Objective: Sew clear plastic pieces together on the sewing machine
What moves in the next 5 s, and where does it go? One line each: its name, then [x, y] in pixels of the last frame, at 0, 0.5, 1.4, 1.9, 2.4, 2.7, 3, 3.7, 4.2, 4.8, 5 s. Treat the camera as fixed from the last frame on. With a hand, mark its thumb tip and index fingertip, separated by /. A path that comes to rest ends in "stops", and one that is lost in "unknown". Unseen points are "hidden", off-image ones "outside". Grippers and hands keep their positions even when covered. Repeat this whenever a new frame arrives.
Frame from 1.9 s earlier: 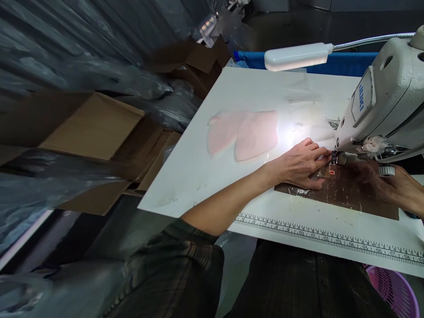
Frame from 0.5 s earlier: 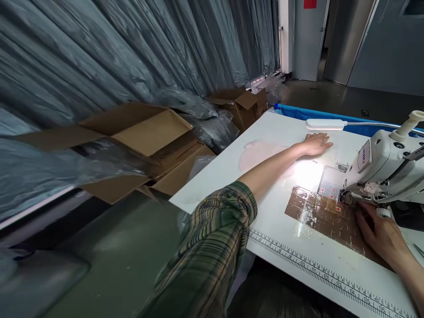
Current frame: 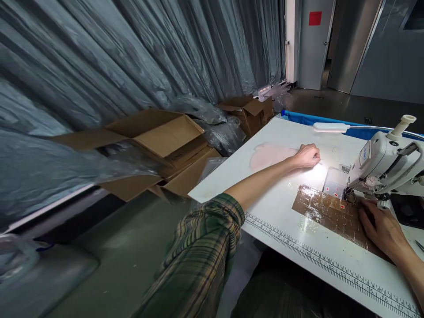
sheer translucent pink piece: hidden hidden [287, 165] [289, 166] [331, 211] [331, 211] [329, 247] [352, 265] [348, 218] [353, 219] [348, 219]
left hand: [318, 158]/[317, 160] [322, 159]/[321, 146] [283, 165]/[277, 169] [292, 171]/[289, 175] [319, 195]/[317, 190] [320, 195]/[317, 196] [325, 234]/[321, 255] [331, 252]/[345, 243] [335, 178]/[336, 175] [328, 205]/[333, 207] [329, 226]/[325, 220]
right hand: [359, 208]/[356, 201] [360, 209]/[357, 201] [361, 211]/[357, 204] [361, 213]/[354, 207] [363, 214]/[354, 208] [356, 217]/[347, 205] [336, 249]/[324, 225] [366, 261]/[369, 283] [367, 213]/[364, 220] [363, 232]/[361, 220] [356, 216]/[360, 225]

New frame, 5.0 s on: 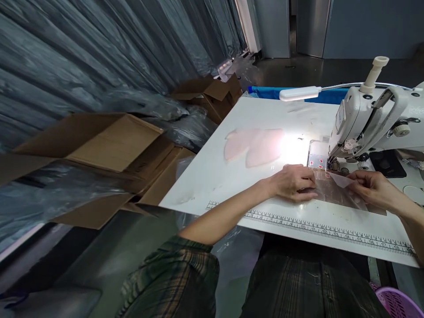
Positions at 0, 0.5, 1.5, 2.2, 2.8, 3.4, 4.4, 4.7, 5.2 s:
sheer translucent pink piece: [333, 186] [311, 181] [311, 183] [313, 183] [313, 183] [317, 186] [319, 184] stops
left hand: [317, 197]/[313, 192] [309, 186]/[310, 166] [304, 176]/[300, 154] [304, 175]/[300, 151] [304, 176]/[301, 151] [322, 178]/[323, 174] [323, 176]/[328, 167] [325, 176]/[327, 167] [326, 177]/[323, 173]
right hand: [340, 182]/[345, 189] [320, 173]/[315, 174] [325, 183]/[316, 175] [333, 184]/[321, 178] [334, 191]/[321, 189] [334, 189]/[321, 185] [335, 185]/[322, 179] stops

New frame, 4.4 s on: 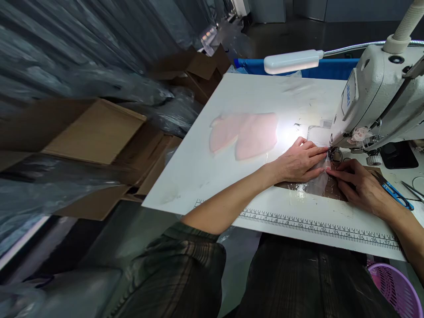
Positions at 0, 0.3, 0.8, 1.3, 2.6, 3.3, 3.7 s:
sheer translucent pink piece: [319, 177] [319, 177] [321, 174] [321, 174] [322, 145] stops
left hand: [323, 168]/[329, 158] [326, 169]/[329, 157] [327, 170]/[324, 164] [322, 179]/[324, 168] [323, 172]/[325, 172] [318, 178]/[324, 176] [317, 179]/[324, 177]
right hand: [337, 179]/[323, 172] [338, 178]/[323, 172] [340, 177]/[324, 172] [339, 177]/[324, 169] [349, 165]/[338, 159] [339, 173]/[327, 164] [338, 173]/[326, 164]

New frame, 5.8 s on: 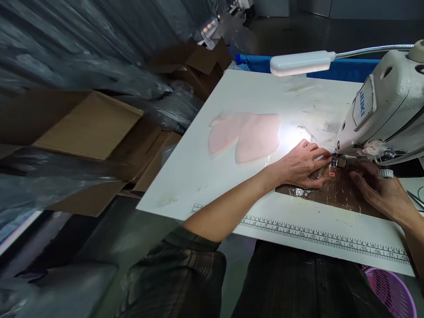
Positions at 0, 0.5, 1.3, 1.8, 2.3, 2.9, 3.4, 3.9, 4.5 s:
sheer translucent pink piece: [320, 138] [319, 136] [305, 104] hidden hidden hidden hidden hidden hidden
sheer translucent pink piece: hidden hidden hidden hidden hidden [260, 138] [273, 157] [329, 242] [327, 193]
left hand: [324, 177]/[329, 162] [324, 174]/[332, 154] [317, 101]/[317, 96] [308, 117]/[308, 117] [287, 116]/[286, 104] [260, 137]/[254, 145] [273, 148]/[269, 159] [354, 256]/[336, 206] [312, 183]/[312, 175]
right hand: [350, 170]/[351, 166] [354, 171]/[353, 166] [349, 174]/[342, 164] [351, 173]/[343, 164] [351, 175]/[344, 165] [351, 177]/[346, 166] [345, 196]/[338, 177] [321, 254]/[326, 250] [354, 193]/[334, 200]

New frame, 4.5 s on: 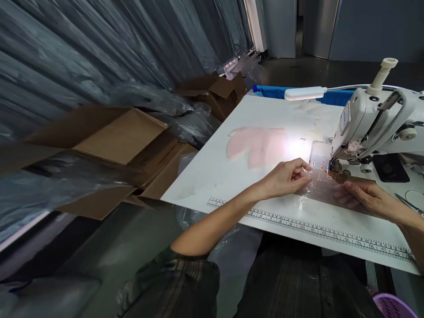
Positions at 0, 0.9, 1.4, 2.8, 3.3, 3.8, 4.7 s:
sheer translucent pink piece: [323, 188] [324, 185] [325, 187] [316, 186] [317, 186] [317, 186] [313, 184]
left hand: [311, 179]/[311, 174] [326, 152]/[329, 157] [313, 166]/[318, 165] [308, 178]/[310, 165] [311, 178]/[309, 165] [309, 178]/[309, 165] [311, 165]/[309, 161]
right hand: [342, 183]/[330, 198] [341, 183]/[344, 183] [341, 190]/[345, 185] [332, 188]/[323, 178] [333, 187]/[324, 178] [333, 187]/[324, 177] [336, 192]/[323, 188]

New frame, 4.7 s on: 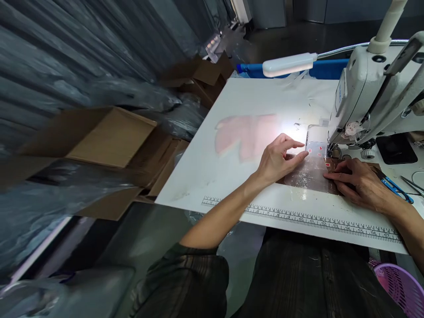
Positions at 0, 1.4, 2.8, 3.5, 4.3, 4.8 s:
sheer translucent pink piece: [310, 173] [318, 174] [320, 167] [320, 146] stops
left hand: [306, 153]/[304, 148] [323, 164]/[328, 151] [323, 168]/[324, 157] [320, 167]/[322, 164] [322, 159]/[323, 161] [323, 165]/[323, 168]
right hand: [335, 181]/[321, 176] [334, 174]/[323, 166] [334, 174]/[324, 165] [347, 164]/[337, 157] [344, 160]/[350, 170] [345, 161]/[347, 168]

